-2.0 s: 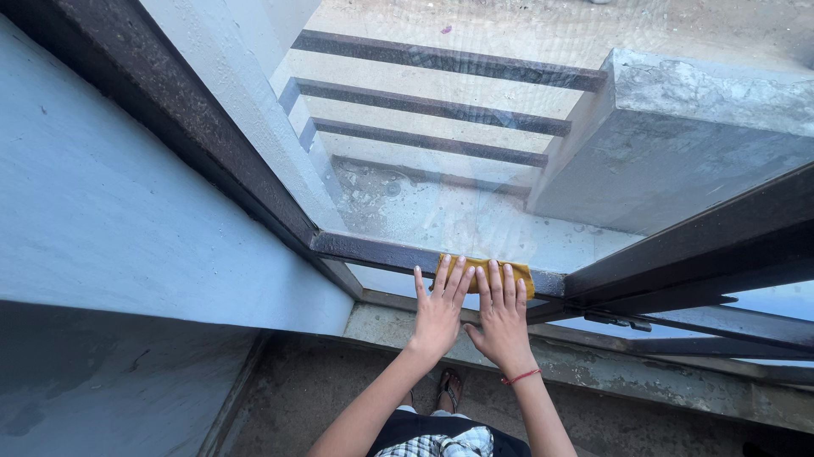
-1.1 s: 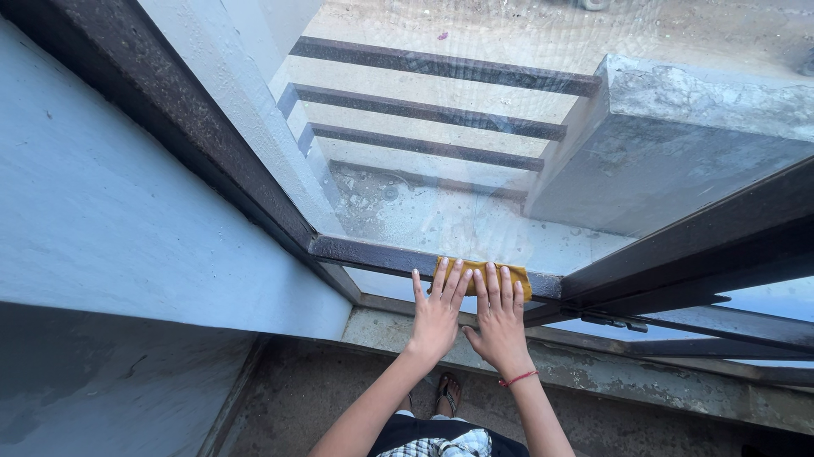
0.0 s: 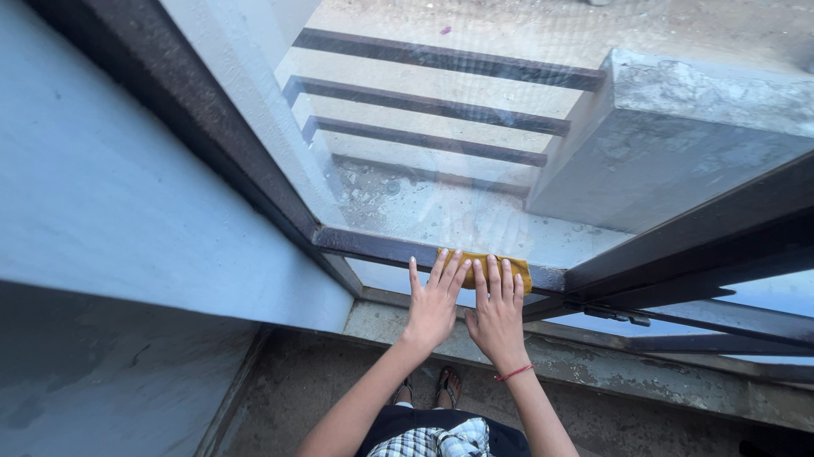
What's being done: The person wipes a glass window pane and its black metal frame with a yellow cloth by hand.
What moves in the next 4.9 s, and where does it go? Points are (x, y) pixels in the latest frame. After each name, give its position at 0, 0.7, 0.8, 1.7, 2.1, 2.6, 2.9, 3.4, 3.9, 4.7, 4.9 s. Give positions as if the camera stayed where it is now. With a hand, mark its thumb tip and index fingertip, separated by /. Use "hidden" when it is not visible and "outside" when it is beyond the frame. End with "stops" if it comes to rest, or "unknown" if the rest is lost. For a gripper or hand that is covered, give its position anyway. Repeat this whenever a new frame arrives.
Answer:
yellow cloth: (486, 272) (387, 247) (390, 246) (508, 281) (453, 268) (445, 262) (486, 268) (465, 264) (427, 257) (516, 272) (466, 263)
left hand: (449, 306)/(465, 258) (372, 280)/(366, 233) (380, 281)/(371, 233) (490, 318)/(491, 267) (437, 298)/(437, 252) (450, 293)/(445, 250) (489, 299)/(489, 253) (454, 295)/(460, 257) (418, 293)/(422, 248) (500, 306)/(511, 268) (452, 294)/(462, 255)
right hand: (469, 312)/(479, 262) (386, 293)/(383, 244) (393, 292)/(387, 245) (499, 318)/(507, 277) (449, 305)/(451, 263) (453, 293)/(453, 257) (489, 293)/(496, 262) (467, 293)/(474, 260) (439, 288)/(435, 253) (505, 296)/(523, 268) (467, 288)/(473, 256)

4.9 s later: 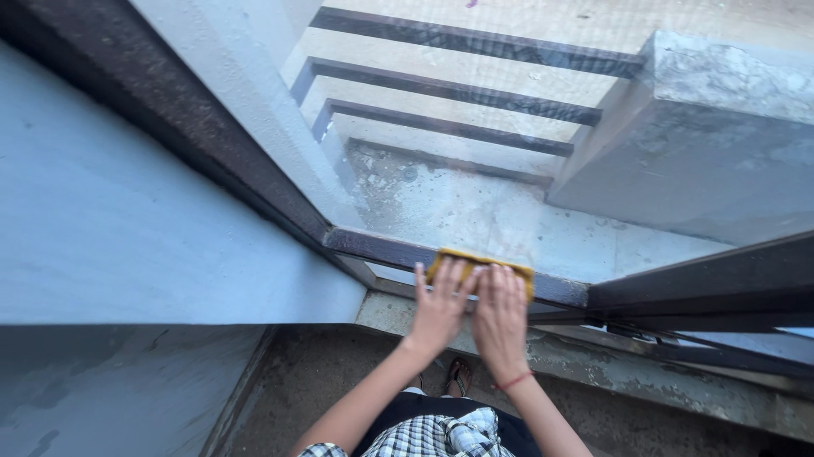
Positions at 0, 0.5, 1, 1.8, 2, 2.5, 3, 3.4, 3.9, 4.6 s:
yellow cloth: (481, 273) (364, 242) (412, 258) (538, 288) (480, 273) (480, 273) (550, 290) (469, 271) (518, 279) (505, 279)
left hand: (464, 304)/(477, 266) (368, 285)/(355, 237) (414, 302)/(407, 249) (516, 329)/(531, 283) (461, 313)/(471, 269) (461, 330)/(475, 275) (517, 327)/(546, 291) (449, 313)/(461, 274) (489, 314)/(515, 276) (482, 313)/(500, 278)
right hand: (481, 300)/(488, 267) (373, 275)/(365, 236) (421, 282)/(420, 255) (511, 310)/(543, 283) (469, 298)/(483, 268) (480, 302)/(489, 268) (527, 316)/(557, 287) (456, 310)/(471, 269) (510, 308)/(527, 273) (482, 303)/(515, 271)

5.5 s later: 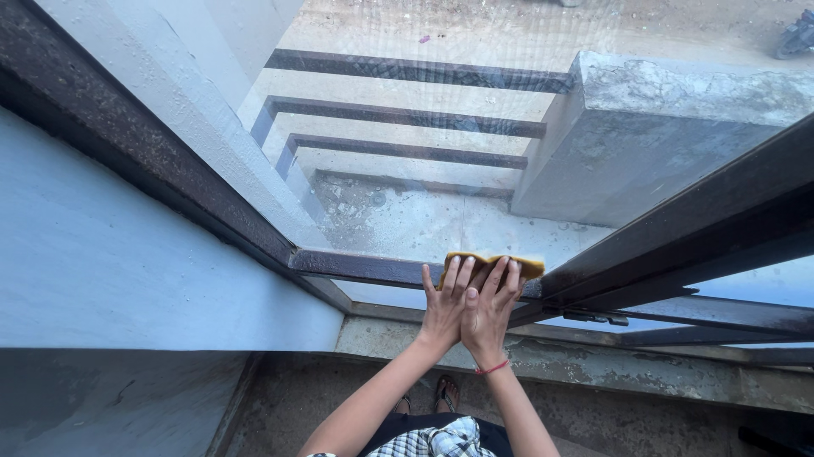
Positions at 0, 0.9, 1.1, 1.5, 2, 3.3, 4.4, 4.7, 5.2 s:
yellow cloth: (492, 269) (522, 249) (533, 243) (531, 262) (570, 236) (567, 225) (564, 217) (524, 253) (578, 206)
left hand: (490, 301)/(489, 267) (468, 304)/(472, 274) (460, 295)/(465, 266) (457, 290)/(463, 262) (450, 277)/(465, 260) (442, 280)/(461, 259) (440, 278)/(461, 261) stops
right hand: (471, 289)/(508, 258) (485, 268)/(515, 239) (499, 248)/(519, 233) (504, 266)/(536, 251) (517, 243)/(548, 221) (512, 244)/(545, 210) (507, 235)/(539, 203) (486, 272)/(509, 241) (517, 225)/(552, 190)

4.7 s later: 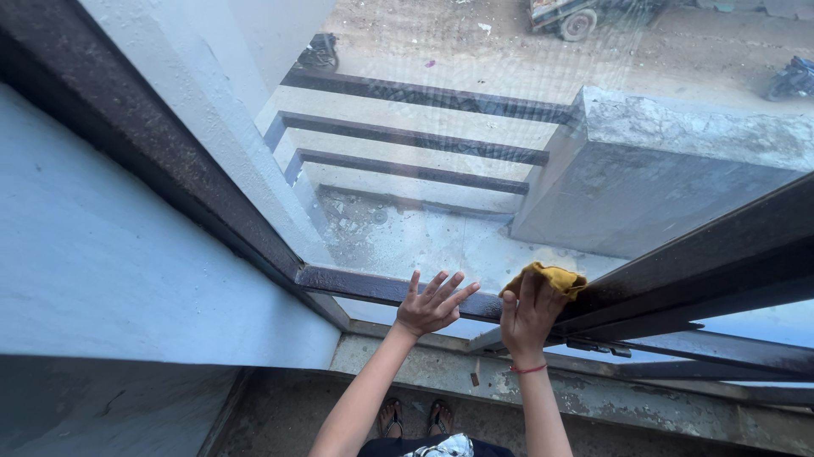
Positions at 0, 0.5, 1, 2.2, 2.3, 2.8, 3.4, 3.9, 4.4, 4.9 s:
yellow cloth: (546, 282) (607, 239) (562, 273) (674, 222) (642, 240) (578, 273) (709, 196) (720, 192) (701, 167) (470, 212)
right hand: (506, 298)/(531, 269) (543, 254)/(581, 222) (515, 293)/(545, 264) (573, 253)/(638, 209) (552, 256)/(615, 222) (525, 290)/(561, 254) (591, 228)/(679, 183) (606, 215)/(699, 168) (580, 187)/(690, 153) (391, 235)/(417, 190)

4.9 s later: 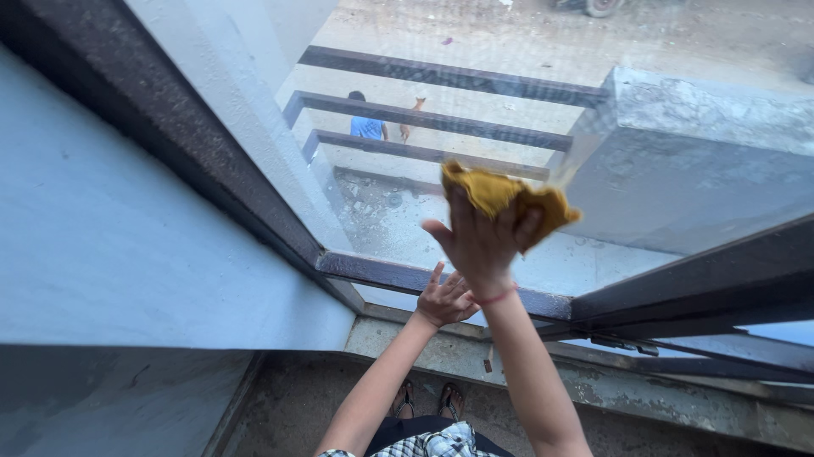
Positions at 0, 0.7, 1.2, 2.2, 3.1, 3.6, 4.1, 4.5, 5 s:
yellow cloth: (506, 204) (692, 217) (686, 194) (545, 287) (746, 152) (667, 243) (550, 286) (544, 292) (537, 292)
right hand: (422, 228)/(452, 182) (602, 235)/(684, 192) (596, 225)/(693, 186) (501, 303)/(537, 270) (715, 175)/(800, 103) (588, 241)/(660, 230) (522, 292)/(565, 283) (548, 297)/(570, 292) (546, 299)/(561, 286)

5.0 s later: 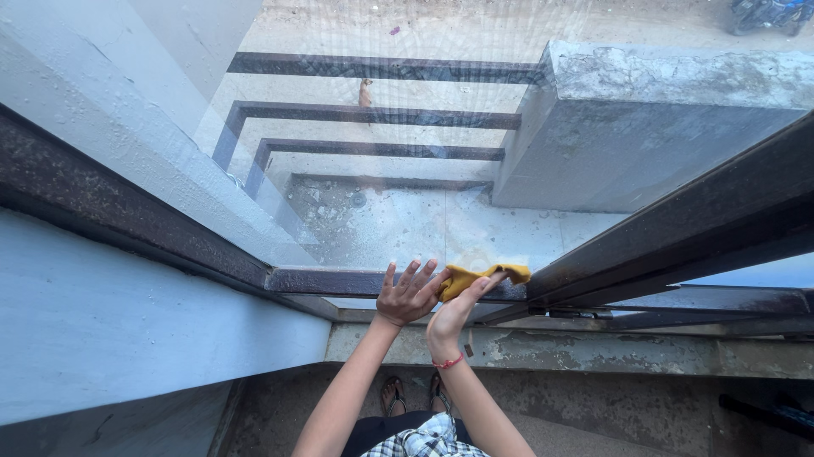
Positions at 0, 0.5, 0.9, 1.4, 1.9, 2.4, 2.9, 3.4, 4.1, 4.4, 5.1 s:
yellow cloth: (482, 278) (485, 276) (554, 246) (645, 168) (707, 79) (542, 96) (536, 125) (584, 190) (600, 212) (647, 125) (513, 269)
right hand: (488, 284)/(507, 268) (473, 285)/(507, 267) (498, 276)/(543, 230) (535, 215)/(613, 150) (641, 113)/(751, 58) (443, 132)/(508, 91) (473, 157)/(541, 129) (523, 201)/(578, 180) (546, 218)/(590, 196) (610, 162)/(685, 117) (474, 278)/(510, 255)

